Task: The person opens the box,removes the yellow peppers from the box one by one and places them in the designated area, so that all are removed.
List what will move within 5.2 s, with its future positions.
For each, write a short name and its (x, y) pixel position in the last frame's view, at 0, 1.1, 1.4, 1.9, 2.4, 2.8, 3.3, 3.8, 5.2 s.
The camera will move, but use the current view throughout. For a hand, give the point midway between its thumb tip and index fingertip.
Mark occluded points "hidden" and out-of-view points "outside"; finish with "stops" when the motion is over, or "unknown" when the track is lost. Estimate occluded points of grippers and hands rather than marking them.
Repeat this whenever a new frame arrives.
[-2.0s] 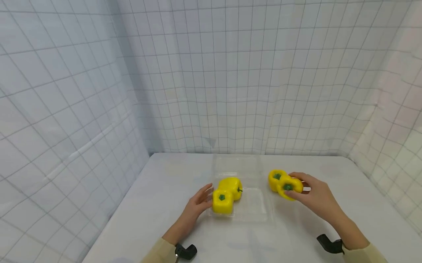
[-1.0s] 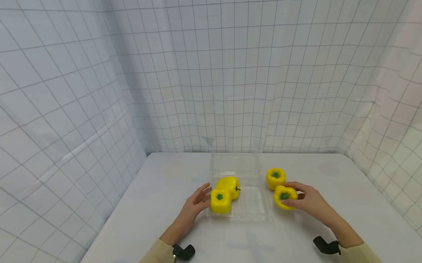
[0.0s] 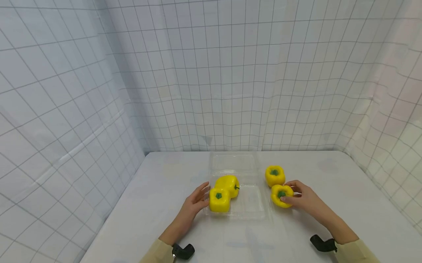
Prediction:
right hand: (275, 191) (277, 187) (278, 186) (280, 179) (274, 174) (266, 172) (253, 173) (246, 174) (231, 184)

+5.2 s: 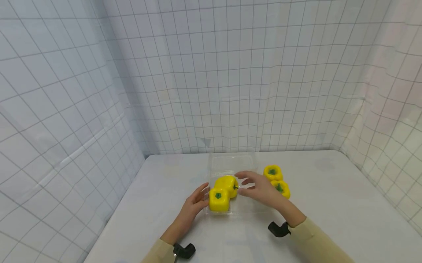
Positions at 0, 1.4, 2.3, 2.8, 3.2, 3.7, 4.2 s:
yellow bell pepper: (228, 186) (226, 186) (229, 184) (232, 183) (234, 182) (237, 181) (240, 176)
right hand: (230, 183) (222, 184) (224, 184) (226, 181) (227, 180) (230, 178) (235, 174)

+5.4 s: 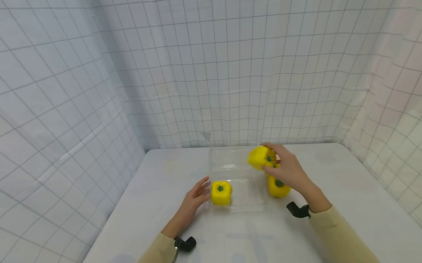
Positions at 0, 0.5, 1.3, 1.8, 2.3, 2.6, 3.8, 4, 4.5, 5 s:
yellow bell pepper: (262, 158) (273, 154) (283, 153) (288, 154) (293, 156) (294, 157) (295, 165) (295, 165) stops
right hand: (256, 156) (266, 153) (276, 151) (281, 153) (285, 154) (287, 156) (287, 163) stops

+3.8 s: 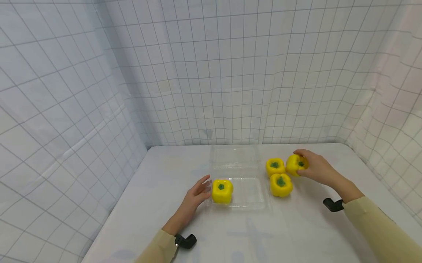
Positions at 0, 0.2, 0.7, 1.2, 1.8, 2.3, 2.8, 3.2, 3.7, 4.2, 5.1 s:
right hand: (288, 162) (287, 163) (285, 162) (285, 163) (286, 162) (284, 159) (280, 158) (273, 159) (265, 160) (255, 163) (237, 173)

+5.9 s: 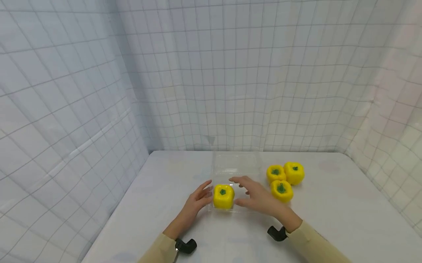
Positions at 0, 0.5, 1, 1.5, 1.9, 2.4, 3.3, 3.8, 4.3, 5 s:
yellow bell pepper: (224, 197) (224, 197) (223, 196) (224, 196) (225, 196) (226, 195) (228, 194) (229, 194) (231, 191) (242, 184)
right hand: (225, 190) (220, 193) (217, 195) (216, 196) (217, 195) (218, 193) (220, 191) (221, 191) (223, 188) (235, 181)

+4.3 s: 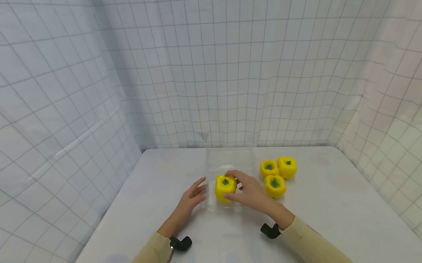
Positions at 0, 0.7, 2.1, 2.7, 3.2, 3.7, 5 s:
yellow bell pepper: (226, 188) (236, 181) (259, 169) (261, 173) (265, 169) (272, 163) (289, 163)
right hand: (217, 185) (228, 178) (251, 166) (253, 170) (257, 166) (265, 160) (282, 160)

